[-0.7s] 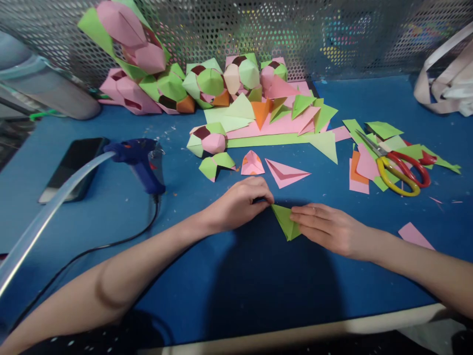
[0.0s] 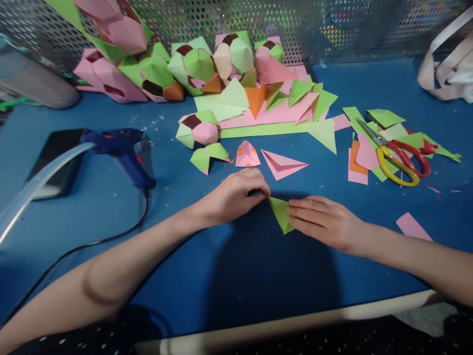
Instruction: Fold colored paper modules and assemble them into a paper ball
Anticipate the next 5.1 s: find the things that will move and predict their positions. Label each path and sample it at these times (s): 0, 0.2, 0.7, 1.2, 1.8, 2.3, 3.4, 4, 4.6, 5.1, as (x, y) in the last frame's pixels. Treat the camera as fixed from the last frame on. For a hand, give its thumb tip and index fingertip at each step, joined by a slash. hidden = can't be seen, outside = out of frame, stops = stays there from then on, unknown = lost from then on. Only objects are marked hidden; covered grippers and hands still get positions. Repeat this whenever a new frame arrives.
left hand: (266, 192)/(271, 199) (265, 193)/(270, 199) (266, 193)/(271, 200) (267, 200)/(275, 197) (278, 221)/(280, 198) (280, 222)/(280, 199) (266, 189)/(270, 192) (277, 229)/(286, 229) (274, 228)/(278, 230) (270, 226)/(276, 229)
right hand: (305, 229)/(291, 225) (302, 231)/(290, 226) (300, 232)/(289, 228) (305, 227)/(288, 226) (300, 230)/(286, 226) (299, 232)/(286, 228) (301, 235)/(288, 230) (298, 235)/(290, 230) (296, 227)/(289, 227) (322, 233)/(310, 230)

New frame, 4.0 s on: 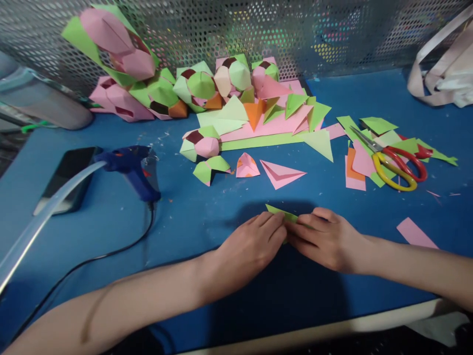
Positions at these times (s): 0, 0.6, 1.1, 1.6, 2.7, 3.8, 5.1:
green square origami paper: (286, 216) (290, 223) (293, 224) (292, 225) (302, 233) (295, 224) (301, 226)
left hand: (277, 238)/(286, 237) (275, 237)/(278, 239) (271, 235)/(277, 238) (280, 233)/(279, 235) (284, 243)/(296, 240) (281, 221)/(296, 216) (280, 223)/(298, 204)
right hand: (299, 243)/(291, 238) (297, 235)/(290, 236) (322, 241)/(310, 238) (317, 223)/(315, 224) (325, 218)/(317, 215) (312, 215)/(304, 202) (313, 208)/(297, 203)

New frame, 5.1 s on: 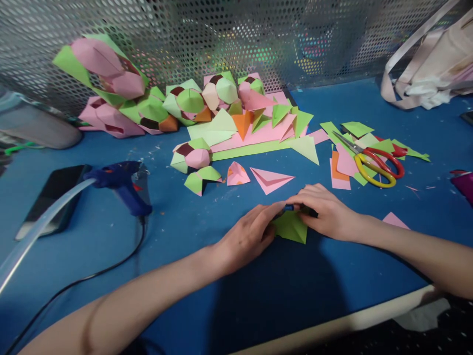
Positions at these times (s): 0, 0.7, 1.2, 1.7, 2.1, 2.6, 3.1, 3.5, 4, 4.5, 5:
green square origami paper: (291, 228) (294, 231) (295, 232) (296, 228) (295, 227) (296, 224) (299, 194) (281, 212) (283, 218) (283, 225) (286, 224)
left hand: (271, 227)/(286, 207) (270, 239)/(289, 229) (272, 241)/(285, 239) (272, 242)/(277, 242) (272, 239)/(275, 240) (265, 226)/(278, 220) (260, 203)/(262, 188) (273, 215)/(273, 193) (263, 218)/(279, 197) (260, 223)/(281, 205) (263, 226)/(280, 214)
right hand: (302, 210)/(287, 206) (297, 221)/(296, 223) (302, 215)/(297, 218) (315, 206)/(317, 212) (316, 207)/(319, 213) (319, 215)/(311, 210) (304, 200)/(314, 209) (292, 214)/(297, 214) (294, 209)/(289, 208) (292, 212)/(283, 214) (300, 210)/(300, 210)

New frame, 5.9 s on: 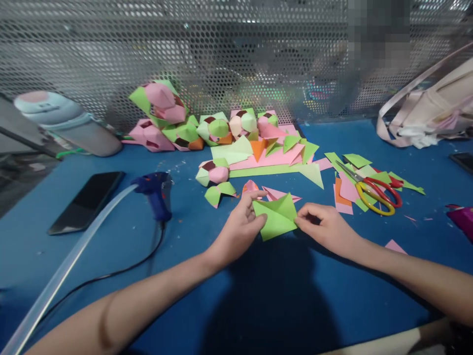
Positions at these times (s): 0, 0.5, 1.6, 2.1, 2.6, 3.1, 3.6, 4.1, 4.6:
left hand: (268, 215)/(268, 194) (265, 205)/(262, 195) (266, 209)/(273, 207) (265, 205)/(270, 203) (269, 212)/(268, 200) (268, 214)/(268, 205) (266, 211)/(270, 206) (266, 209)/(274, 207) (271, 215)/(275, 216)
right hand: (298, 221)/(301, 227) (282, 207)/(285, 213) (282, 205)/(275, 200) (280, 208)/(279, 201) (281, 208)/(281, 202) (280, 209)/(280, 204) (281, 210)/(279, 202) (281, 211)/(278, 198) (282, 212)/(279, 207)

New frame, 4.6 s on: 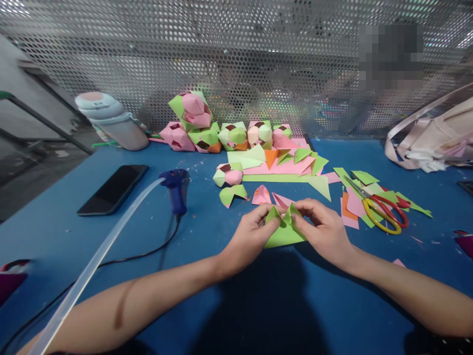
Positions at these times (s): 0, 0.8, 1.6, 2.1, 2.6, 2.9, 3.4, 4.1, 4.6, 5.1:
green square origami paper: (284, 228) (280, 221) (288, 247) (287, 250) (289, 249) (290, 233) (289, 237) (283, 244) stops
left hand: (283, 218)/(286, 219) (280, 212)/(284, 210) (273, 238)/(286, 233) (275, 238)/(284, 237) (276, 239)/(289, 231) (279, 231)/(287, 218) (282, 233)/(285, 216) (270, 235)/(285, 224) (271, 234)/(286, 224) (275, 234)/(288, 219)
right hand: (293, 216)/(291, 211) (294, 216)/(290, 206) (299, 238)/(287, 231) (296, 248)/(285, 237) (302, 244)/(295, 236) (299, 230)/(293, 215) (300, 236)/(287, 209) (295, 240)/(279, 218) (293, 241)/(275, 228) (297, 238)/(282, 224)

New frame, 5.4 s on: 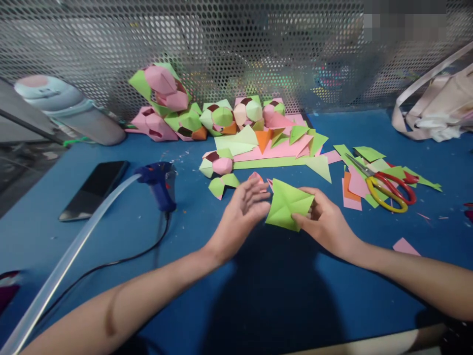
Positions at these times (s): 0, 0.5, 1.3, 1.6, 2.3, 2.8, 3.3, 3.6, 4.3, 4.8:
green square origami paper: (288, 205) (283, 219) (281, 224) (279, 222) (277, 223) (283, 227) (285, 230) (281, 233) stops
left hand: (268, 204)/(262, 181) (274, 218)/(280, 210) (277, 222)/(279, 211) (274, 219)/(277, 209) (267, 216)/(277, 207) (275, 218)/(284, 213) (281, 220)/(284, 222) (283, 220)/(283, 223) (280, 217)/(279, 222) (277, 221)/(278, 224)
right hand: (295, 215)/(294, 193) (290, 217)/(288, 201) (286, 222)/(285, 204) (287, 220)/(286, 204) (291, 215)/(285, 201) (293, 214)/(293, 210) (289, 218)/(284, 218) (287, 222)/(285, 219) (288, 218)/(287, 222) (288, 221)/(289, 224)

